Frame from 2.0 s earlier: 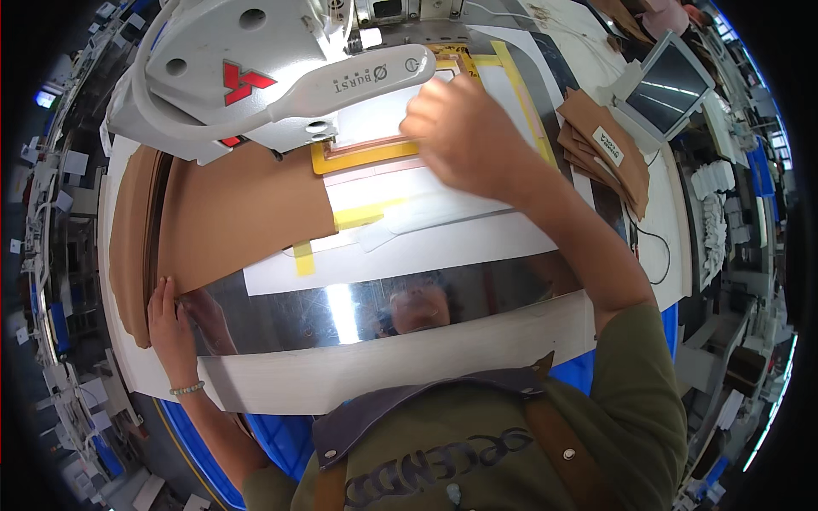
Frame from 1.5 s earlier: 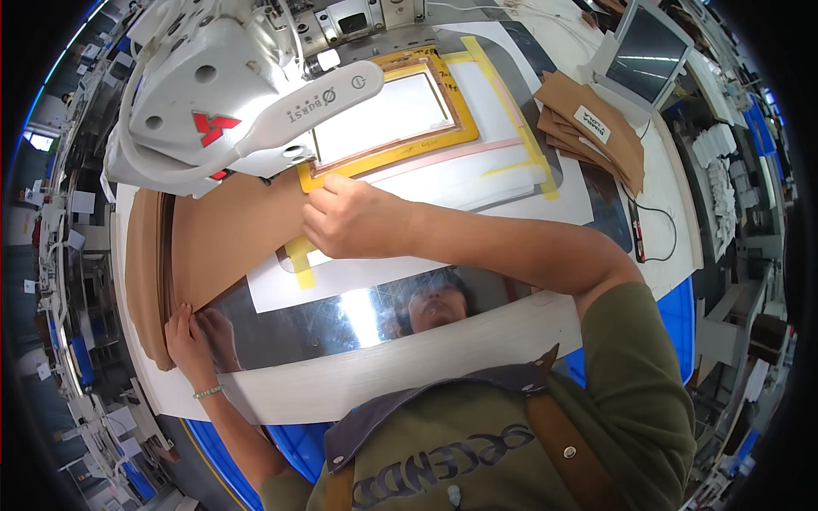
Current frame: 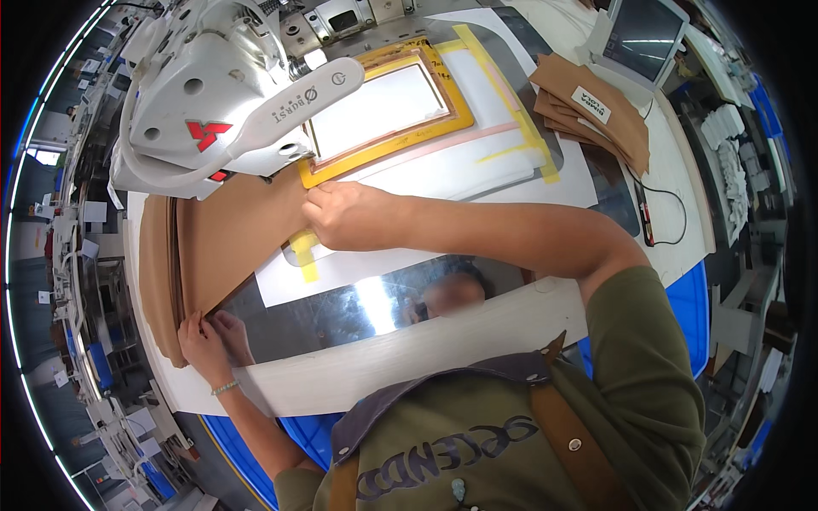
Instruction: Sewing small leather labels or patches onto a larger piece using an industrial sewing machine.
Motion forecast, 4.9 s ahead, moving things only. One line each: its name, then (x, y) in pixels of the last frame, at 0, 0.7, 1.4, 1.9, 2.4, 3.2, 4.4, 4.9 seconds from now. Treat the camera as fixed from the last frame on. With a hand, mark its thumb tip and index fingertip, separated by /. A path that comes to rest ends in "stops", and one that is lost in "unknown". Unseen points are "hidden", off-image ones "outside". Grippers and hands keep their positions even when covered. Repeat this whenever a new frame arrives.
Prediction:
large brown leather panel: (240, 234) (234, 233) (337, 153) (382, 122) (378, 120) (361, 122) (388, 122) (375, 133)
small brown patch with white label: (592, 105) (592, 105) (592, 105) (592, 105) (592, 105) (592, 105) (592, 105) (572, 70)
left hand: (200, 320)/(196, 314) (201, 317)/(198, 310) (246, 238)/(246, 227) (286, 211)/(287, 183) (292, 222)/(282, 191) (304, 212)/(288, 177) (284, 221)/(281, 192) (276, 215)/(266, 184)
right hand: (331, 224)/(330, 216) (330, 222)/(332, 213) (478, 159)/(477, 158) (528, 121)/(514, 104) (517, 127)/(503, 115) (518, 133)/(506, 109) (526, 124)/(521, 108) (567, 68)/(575, 67)

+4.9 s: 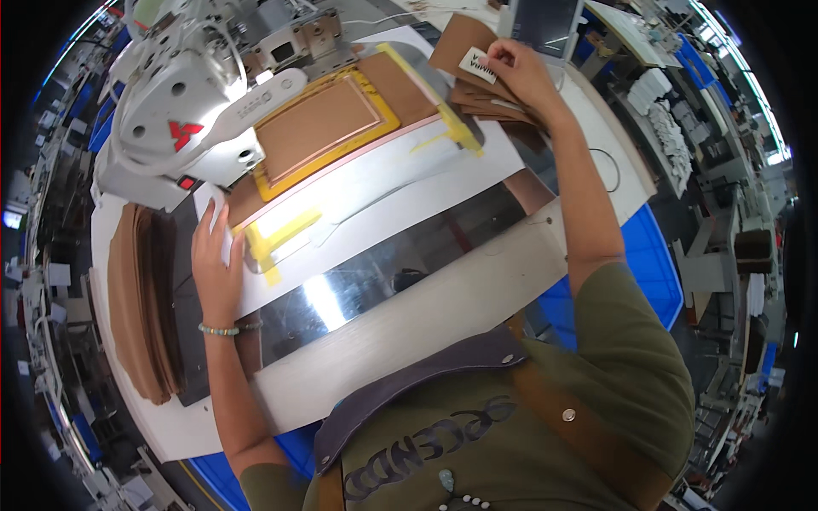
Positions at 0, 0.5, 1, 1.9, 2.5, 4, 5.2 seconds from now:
large brown leather panel: (317, 134) (336, 127) (336, 127) (336, 127) (336, 127) (347, 160) (337, 177)
small brown patch with white label: (483, 64) (303, 135) (300, 142) (313, 129) (313, 126) (325, 168) (339, 180)
left hand: (236, 235)/(224, 206) (243, 192)/(242, 182) (255, 173)/(262, 152) (244, 176)/(243, 164) (235, 180)/(239, 160) (220, 227)/(223, 213) (299, 217)/(297, 183)
right hand: (479, 63)/(486, 61) (305, 121)/(294, 126) (304, 129)/(298, 130) (294, 169)/(276, 182) (291, 169)/(271, 183) (300, 172)/(282, 179) (394, 148)/(381, 143)

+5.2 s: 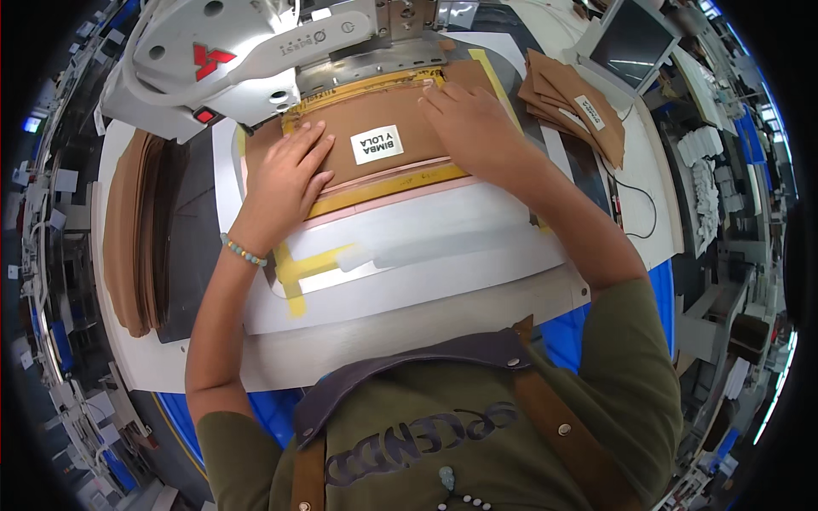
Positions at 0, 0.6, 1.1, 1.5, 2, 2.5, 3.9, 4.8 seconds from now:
large brown leather panel: (377, 143) (364, 139) (339, 148) (313, 159) (283, 170) (268, 176) (262, 164) (257, 124)
small brown patch with white label: (376, 143) (330, 154) (280, 172) (237, 195) (188, 233) (168, 263) (171, 216) (169, 186)
left hand: (324, 172)/(330, 136) (330, 168)/(330, 132) (343, 166)/(343, 134) (343, 165)/(342, 135) (322, 161)/(324, 134) (290, 169)/(295, 139) (292, 193)/(313, 173) (294, 143)/(306, 124)
right hand: (443, 126)/(431, 116) (442, 124)/(423, 106) (411, 129)/(401, 119) (382, 139)/(376, 131) (361, 151)/(345, 134) (424, 152)/(406, 138) (345, 195)/(331, 188) (289, 383)/(218, 402)

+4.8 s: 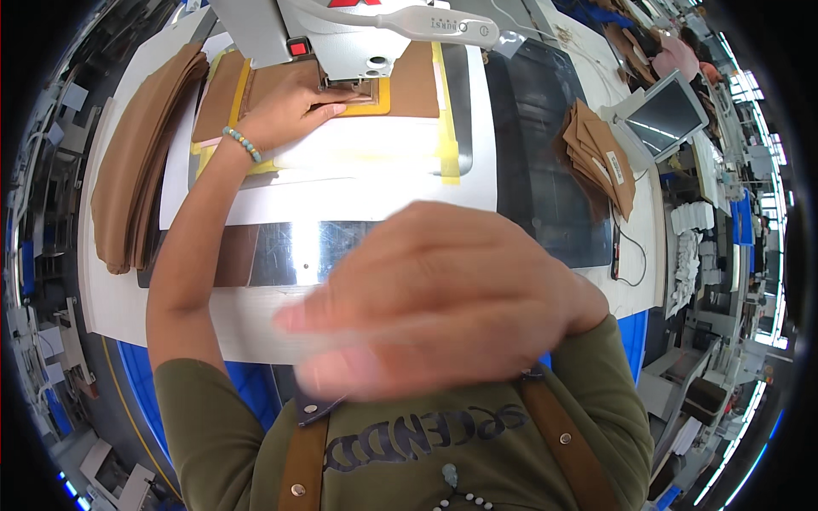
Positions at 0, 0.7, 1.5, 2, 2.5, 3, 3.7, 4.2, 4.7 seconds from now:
large brown leather panel: (313, 83) (315, 84) (384, 80) (421, 75) (305, 86) (256, 94) (196, 392) (197, 376) (176, 376)
small brown patch with white label: (313, 79) (360, 98) (360, 98) (360, 98) (316, 77) (231, 114) (205, 393) hidden hidden
white backing strip: hidden hidden (415, 164) (466, 170) (453, 164) (460, 162) (483, 111) (479, 120) (554, 115)
left hand: (345, 114)/(359, 100) (214, 108)/(218, 88) (281, 103)/(281, 81) (318, 95)/(302, 95) (206, 104)/(193, 113) (171, 106)/(165, 113) (203, 442)/(190, 437) (209, 365)/(185, 363) (166, 402)/(166, 399)
right hand: (371, 349)/(309, 363) (506, 487)/outside (410, 189)/(407, 161) (458, 169)/(466, 162) (463, 160)/(463, 157) (480, 152)/(478, 148) (507, 124)/(500, 116) (508, 130)/(499, 121) (565, 123)/(558, 114)

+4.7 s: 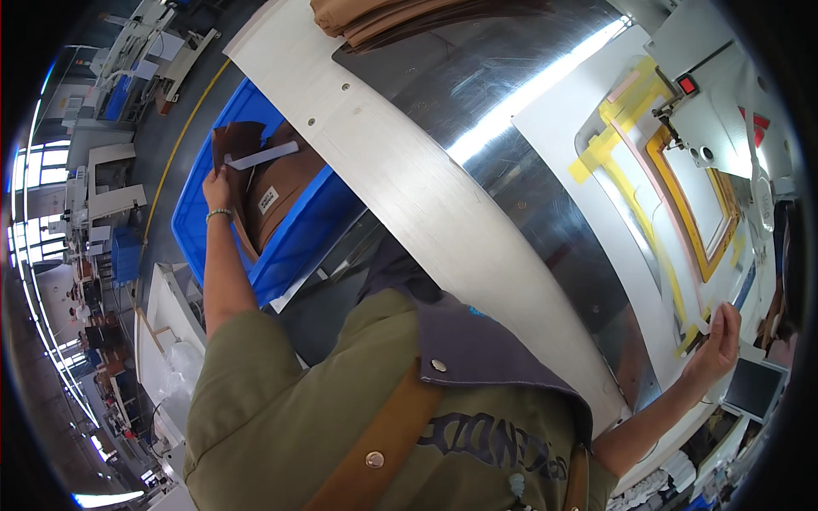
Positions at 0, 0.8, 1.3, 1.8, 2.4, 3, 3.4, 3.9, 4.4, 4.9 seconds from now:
white backing strip: (722, 304) (709, 250) (660, 165) (659, 162) (674, 191) (668, 188) (669, 185) (678, 188) (684, 188) (690, 199)
large brown leather panel: (371, 9) (371, 9) (371, 9) (371, 9) (371, 9) (371, 9) (371, 9) (371, 9) (371, 9) outside
left hand: (225, 166)/(227, 164) (249, 63)/(262, 51) (594, 161)/(607, 130) (620, 181)/(617, 132) (606, 174)/(614, 134) (611, 176)/(611, 133) (609, 174)/(619, 135) (610, 179)/(625, 136) (613, 174)/(631, 126) outside
right hand: (720, 316)/(722, 306) (719, 277)/(718, 272) (673, 184)/(667, 177) (664, 169)/(657, 160) (690, 235)/(691, 232) (700, 240)/(695, 244) (698, 234)/(693, 236) (674, 195)/(658, 174) (669, 175)/(654, 150) (719, 337)/(712, 305)

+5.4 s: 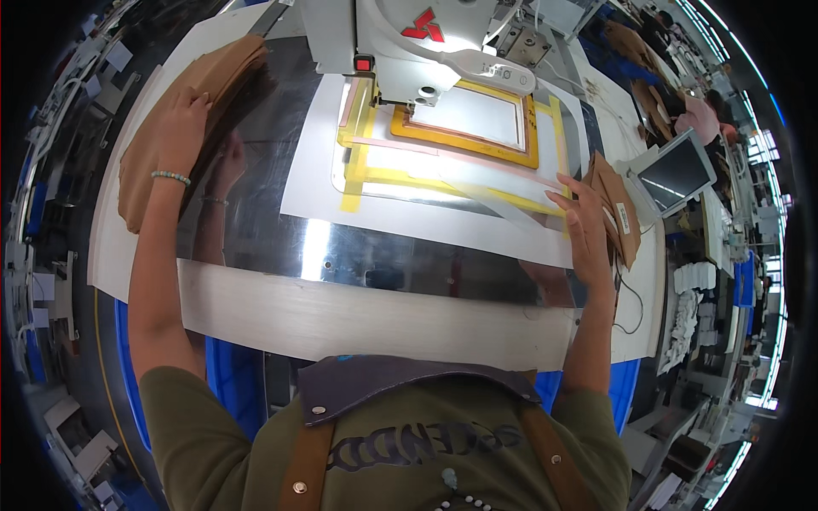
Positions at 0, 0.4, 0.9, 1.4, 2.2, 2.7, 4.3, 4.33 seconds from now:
large brown leather panel: (173, 115) (170, 123) (170, 106) (278, 142) (319, 126) (463, 118) (456, 118) (455, 119)
left hand: (206, 103)/(203, 98) (209, 106)/(211, 92) (208, 54)/(209, 55) (298, 188)/(304, 176) (213, 197)/(222, 177) (319, 132)/(330, 117) (351, 162)/(350, 128) (351, 162)/(350, 128)
right hand: (570, 210)/(550, 196) (555, 213)/(541, 203) (551, 222)/(544, 209) (444, 223)/(437, 209) (415, 162)/(419, 165) (546, 180)/(544, 179) (543, 204)/(547, 174) (543, 204)/(547, 175)

